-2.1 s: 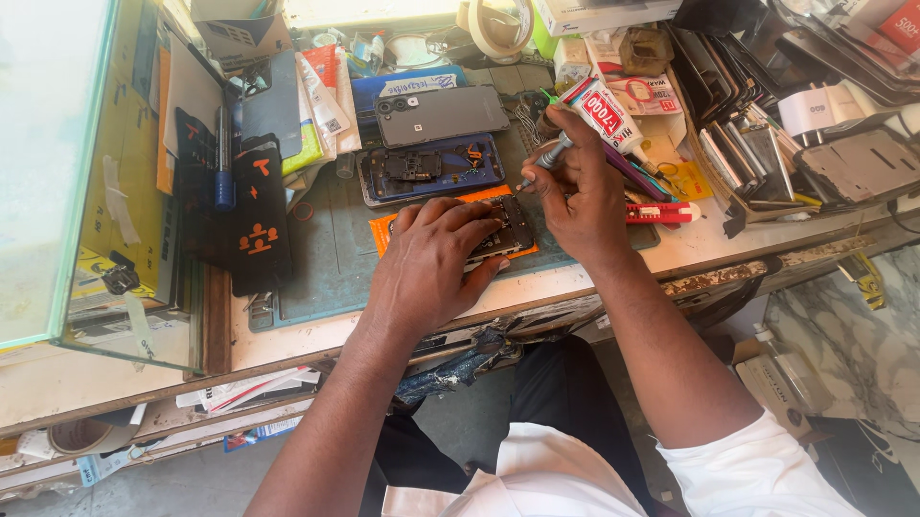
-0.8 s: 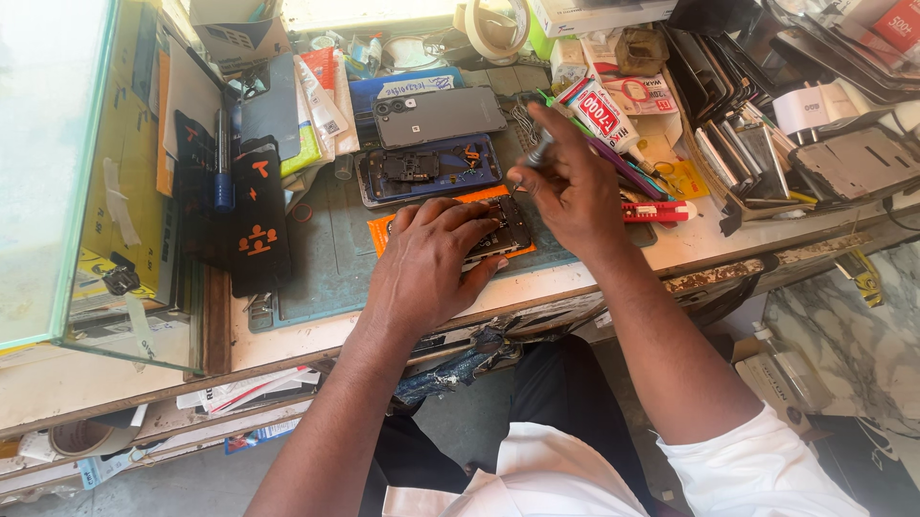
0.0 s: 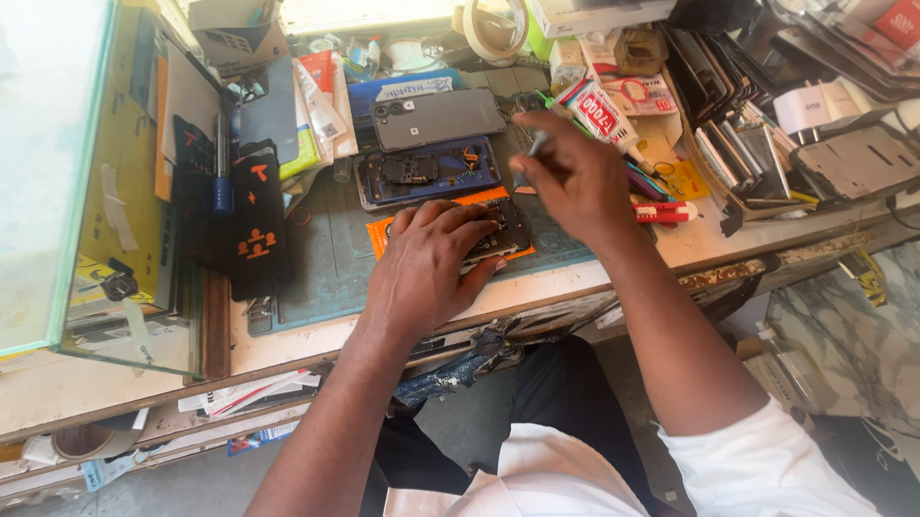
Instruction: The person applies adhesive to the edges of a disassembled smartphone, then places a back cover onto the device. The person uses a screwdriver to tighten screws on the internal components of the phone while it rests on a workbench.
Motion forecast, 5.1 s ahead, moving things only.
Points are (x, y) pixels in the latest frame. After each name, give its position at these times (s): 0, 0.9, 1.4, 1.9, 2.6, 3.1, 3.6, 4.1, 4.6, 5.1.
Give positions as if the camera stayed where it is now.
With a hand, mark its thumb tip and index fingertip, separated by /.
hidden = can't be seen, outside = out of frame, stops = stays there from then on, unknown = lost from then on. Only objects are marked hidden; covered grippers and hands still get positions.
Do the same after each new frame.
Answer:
small silver precision screwdriver: (536, 148) (524, 148) (520, 145) (527, 151) (491, 121) (433, 146) (456, 115) (412, 176) (409, 187) (431, 183)
small black motherboard cover plate: (408, 169) (408, 169) (408, 169) (408, 169) (408, 169) (402, 165) (401, 140) (396, 231) (367, 208) (397, 226)
left hand: (495, 262)/(489, 225) (493, 263)/(487, 225) (493, 263)/(487, 225) (495, 262)/(489, 224) (392, 236)/(381, 212) (422, 276)/(384, 247) (412, 272)/(371, 240) (387, 244)/(370, 223) (357, 214)/(349, 210) (345, 216)/(346, 206)
right hand: (517, 160)/(519, 112) (510, 169)/(518, 102) (508, 165)/(512, 104) (508, 173)/(519, 116) (464, 134)/(455, 116) (434, 182)/(437, 149) (433, 131)/(428, 125) (388, 208)/(369, 197) (400, 251)/(352, 180) (431, 249)/(390, 196)

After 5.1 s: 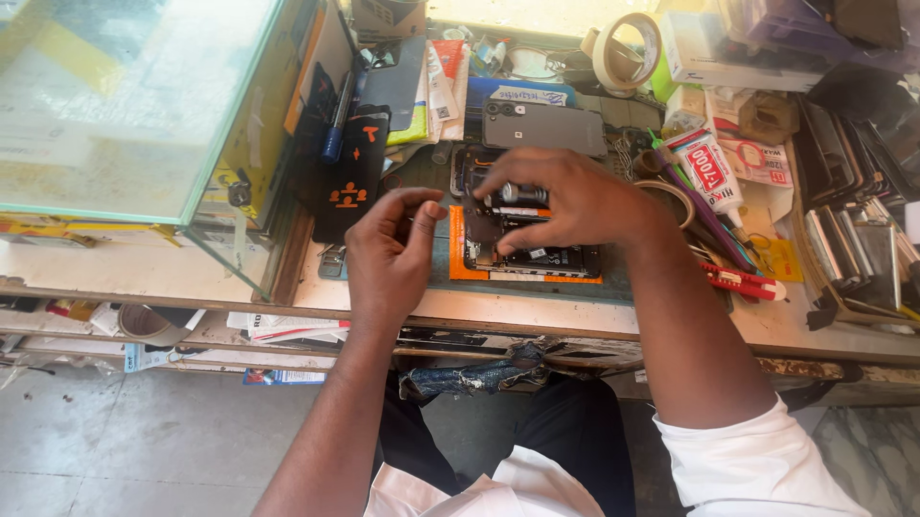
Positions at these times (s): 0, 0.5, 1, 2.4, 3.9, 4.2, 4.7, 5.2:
small silver precision screwdriver: (523, 195) (529, 210) (528, 215) (525, 217) (514, 216) (520, 209) (529, 200) (529, 193)
small black motherboard cover plate: (482, 225) (488, 236) stops
left hand: (436, 202)/(439, 194) (457, 218)/(456, 208) (459, 225)/(458, 208) (482, 254)/(472, 220) (481, 258)/(475, 224) (478, 259)/(474, 227) (476, 254)/(476, 226) (473, 250)/(470, 230)
right hand: (504, 257)/(482, 196) (516, 271)/(488, 211) (512, 279)/(491, 222) (512, 278)/(488, 220) (501, 264)/(496, 211) (505, 262)/(499, 215) (505, 237)/(498, 213) (521, 215)/(513, 206)

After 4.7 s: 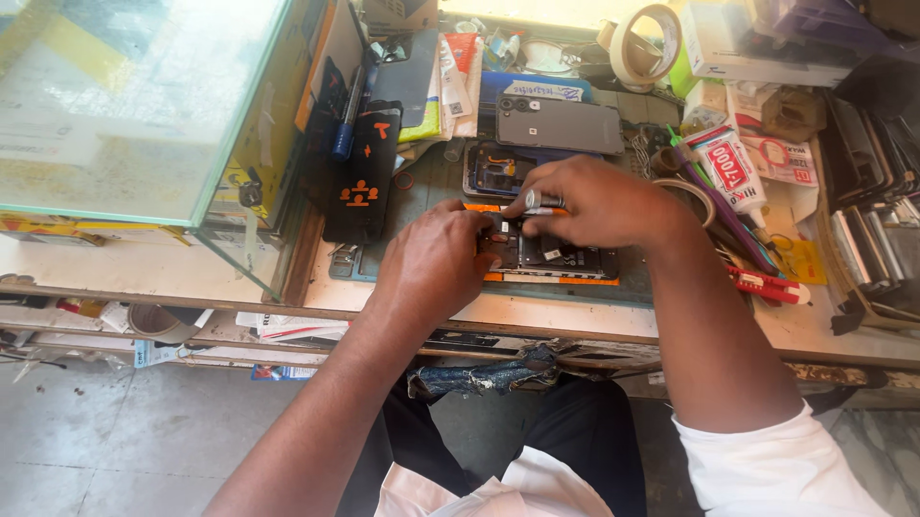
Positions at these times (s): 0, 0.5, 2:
small silver precision screwdriver: (543, 201) (543, 194) (522, 203)
right hand: (519, 239)/(512, 214) (535, 216)/(527, 207) (511, 232)/(519, 213)

